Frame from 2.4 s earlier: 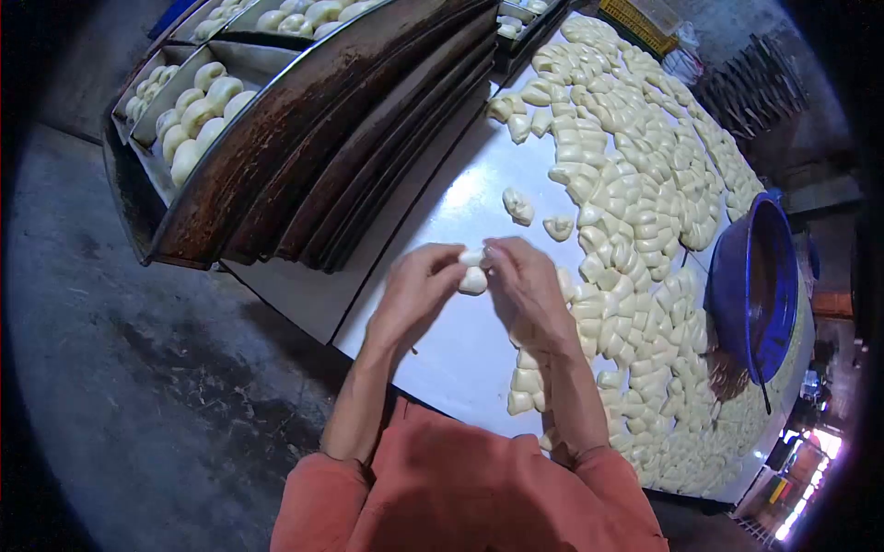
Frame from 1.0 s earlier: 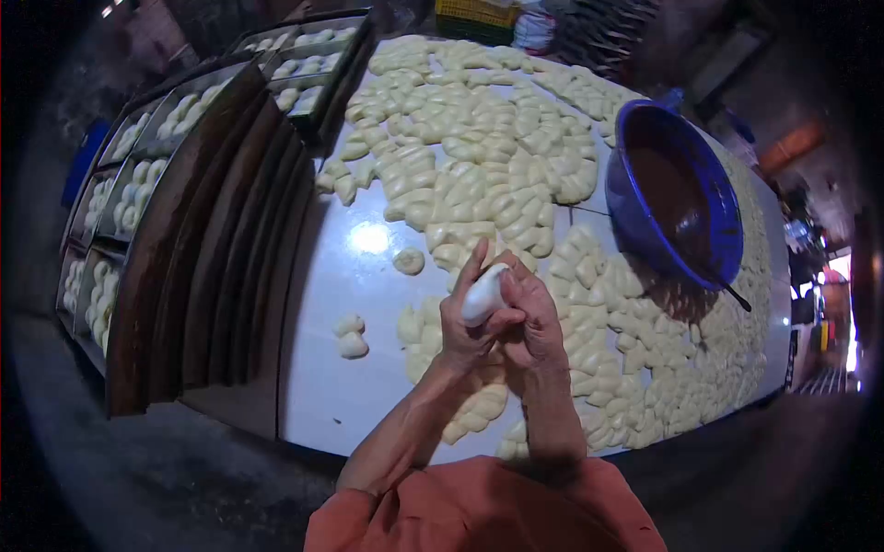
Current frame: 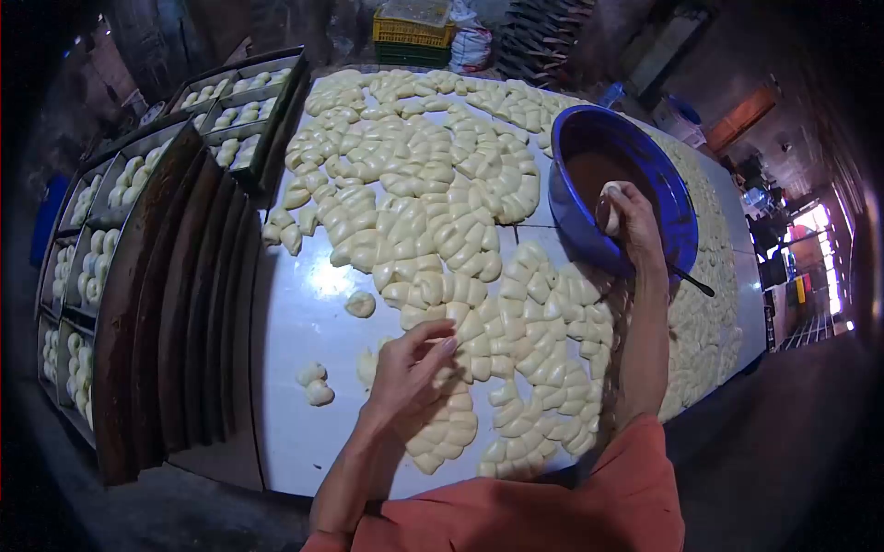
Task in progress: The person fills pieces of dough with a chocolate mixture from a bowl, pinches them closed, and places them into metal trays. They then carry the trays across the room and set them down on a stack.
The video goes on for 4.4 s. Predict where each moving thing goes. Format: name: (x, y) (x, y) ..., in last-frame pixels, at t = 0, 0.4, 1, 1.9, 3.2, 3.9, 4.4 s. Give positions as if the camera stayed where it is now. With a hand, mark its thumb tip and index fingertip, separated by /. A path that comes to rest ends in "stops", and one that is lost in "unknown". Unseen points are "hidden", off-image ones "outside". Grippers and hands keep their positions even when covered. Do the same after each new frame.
dough piece with chocolate filling: (609, 207) (428, 297) (326, 332) (318, 385) (291, 372) (293, 373) (254, 365)
row of filled dough balls: (316, 385) (316, 385) (316, 385) (316, 385) (316, 385) (313, 391) (289, 362)
left hand: (451, 346)/(451, 327) (402, 310)/(431, 302) (311, 343)/(313, 331) (317, 381)/(320, 365) (315, 412)/(270, 391) (292, 441)/(264, 421) (215, 482)/(203, 459)
right hand: (612, 189)/(606, 191) (437, 267)/(428, 259) (329, 358)/(325, 334) (318, 371)/(323, 363) (299, 370)/(293, 352) (316, 418)/(296, 387) (268, 401)/(259, 364)

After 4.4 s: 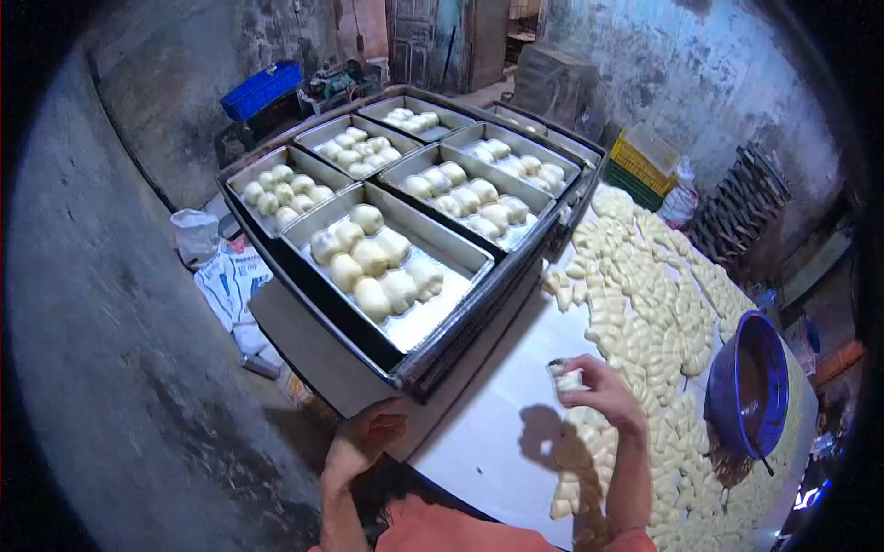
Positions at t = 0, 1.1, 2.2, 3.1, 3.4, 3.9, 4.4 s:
dough piece with chocolate filling: (564, 370) (433, 122) (365, 102) hidden hidden hidden (329, 39)
row of filled dough balls: (569, 382) (433, 132) (381, 115) hidden hidden hidden (335, 45)
metal six-pan tray of buns: (401, 200) (401, 200) (385, 189) (350, 156) (347, 162) (344, 129) (326, 74)
left hand: (398, 431)/(396, 405) (250, 322)/(253, 305) (267, 136)/(291, 150) (258, 100)/(278, 100) (257, 111)/(288, 104) (269, 96)/(298, 86) (264, 81)/(287, 72)
right hand: (562, 400)/(563, 371) (419, 134)/(431, 118) (518, 280)/(522, 279) (427, 239)/(458, 250) (429, 232)/(462, 242) (346, 213)/(387, 230) (345, 70)/(360, 75)

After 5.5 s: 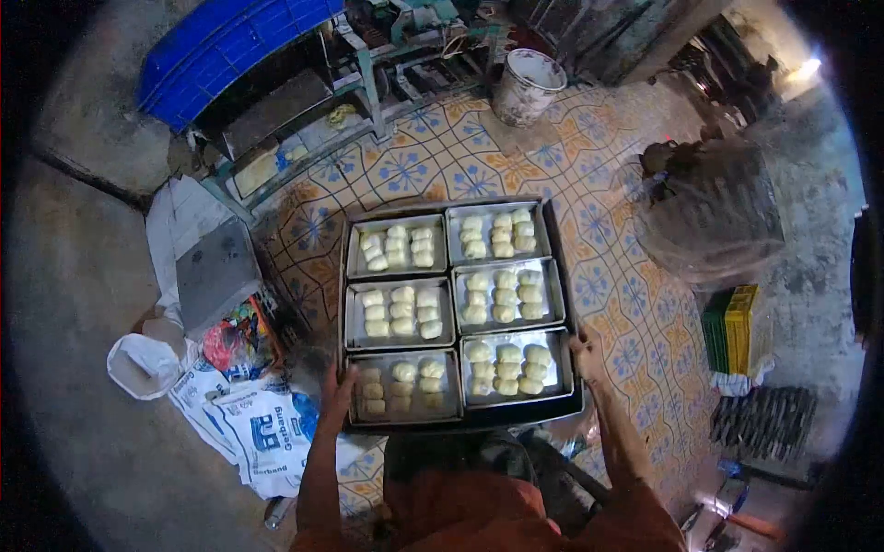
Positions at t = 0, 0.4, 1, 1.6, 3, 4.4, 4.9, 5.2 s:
dough piece with chocolate filling: (421, 235) (421, 229) (438, 217) (438, 220) (438, 220) (438, 220) hidden hidden
row of filled dough balls: (423, 251) (420, 246) (435, 232) (429, 238) (435, 236) (433, 237) hidden hidden
metal six-pan tray of buns: (456, 309) (447, 308) (446, 290) (425, 283) stops
left hand: (356, 367)/(343, 347) (354, 357)/(343, 339) (383, 333)/(374, 320) (402, 243)/(397, 230) (423, 243)/(429, 228) (379, 328)/(371, 317) (351, 483)/(341, 476) (385, 457)/(383, 459)
right hand: (568, 336)/(567, 319) (559, 333)/(560, 316) (547, 323)/(549, 311) (453, 245)/(452, 228) (447, 244)/(437, 224) (472, 266)/(475, 247) (572, 450)/(583, 434) (552, 309)/(550, 297)

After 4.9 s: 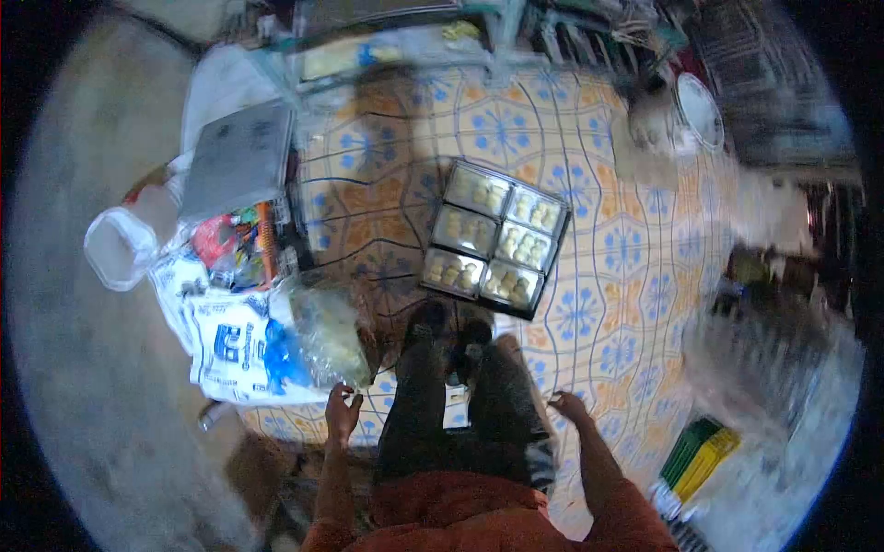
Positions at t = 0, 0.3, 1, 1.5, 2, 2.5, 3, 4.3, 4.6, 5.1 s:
left hand: (361, 396)/(349, 388) (392, 378)/(384, 380) (336, 429)/(335, 433) (294, 493)/(297, 492) (304, 547)/(305, 544) outside outside outside outside (336, 520)/(346, 510)
right hand: (545, 405)/(552, 397) (559, 298)/(559, 289) (369, 261)/(371, 261) (228, 438)/(225, 433) (283, 532)/(286, 529) (321, 537)/(322, 534) outside/(374, 551) outside outside outside

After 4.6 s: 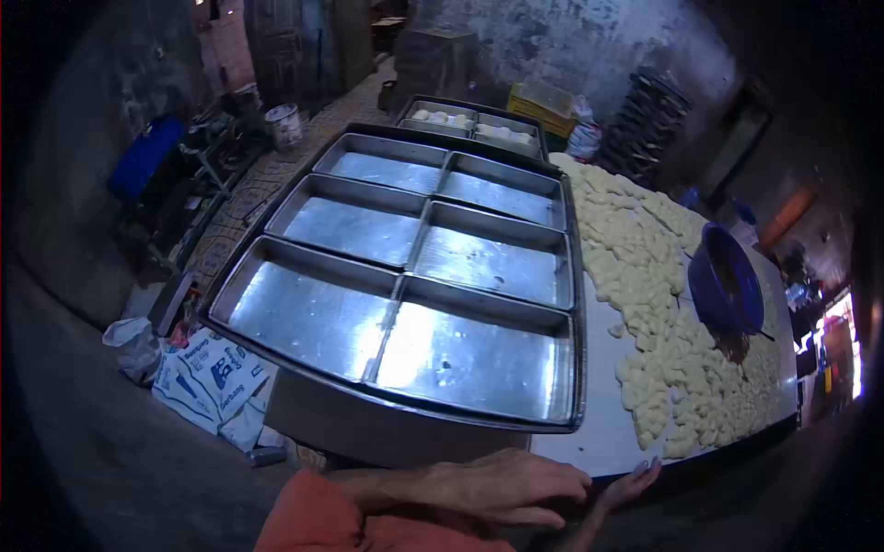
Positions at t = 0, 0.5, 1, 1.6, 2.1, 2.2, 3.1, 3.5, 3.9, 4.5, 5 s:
metal six-pan tray of buns: (470, 126) (470, 126) (470, 126) (470, 126) (470, 126) (470, 126) (463, 149) (470, 129) (414, 108) (331, 65) (278, 143)
left hand: (559, 519)/(578, 493) (222, 301)/(240, 285) (228, 288)/(250, 280) (228, 202)/(237, 202) (331, 133)/(337, 139) (347, 130)/(353, 136) (396, 120)/(390, 128) (395, 93)/(390, 102) (361, 104)/(357, 107) (295, 95)/(293, 102) (253, 184)/(251, 190)
right hand: (645, 465)/(659, 461) (555, 457)/(614, 419) (599, 453)/(630, 439) (334, 118)/(367, 109) (464, 95)/(482, 98) (479, 104)/(496, 107) (557, 177)/(562, 187) (563, 160)/(564, 167) (515, 109)/(523, 116) (408, 36)/(414, 40) (326, 125)/(331, 129)

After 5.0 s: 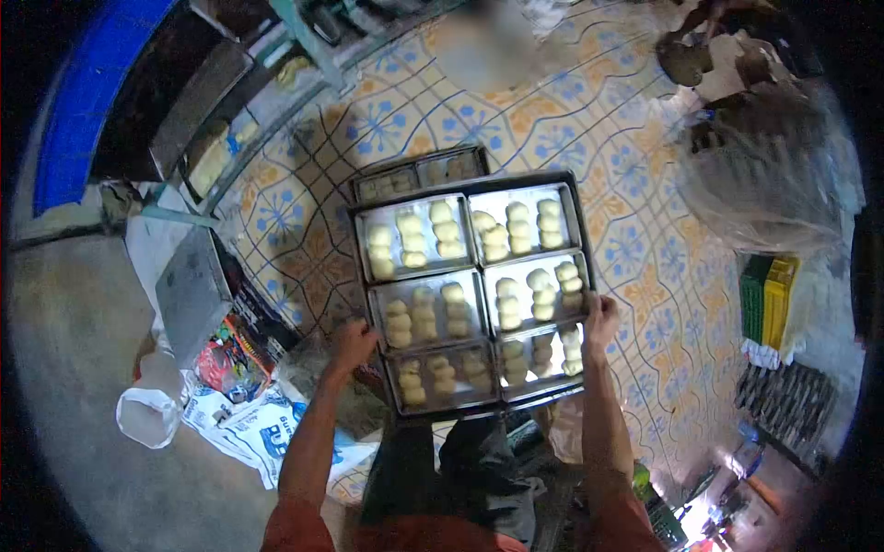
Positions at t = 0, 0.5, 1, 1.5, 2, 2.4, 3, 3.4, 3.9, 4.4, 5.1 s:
metal six-pan tray of buns: (477, 297) (430, 223) (440, 220) (440, 220) (440, 220) hidden hidden hidden hidden hidden hidden
left hand: (377, 331)/(369, 340) (360, 233)/(353, 235) (371, 267)/(368, 264) (421, 356)/(400, 354) (561, 528)/(558, 519) outside outside outside outside outside outside
right hand: (595, 293)/(595, 300) (505, 232)/(506, 239) (505, 270)/(514, 264) (515, 458)/(509, 457) (398, 518)/(394, 515) (334, 497)/(324, 488) (327, 551)/(328, 548) outside outside outside outside

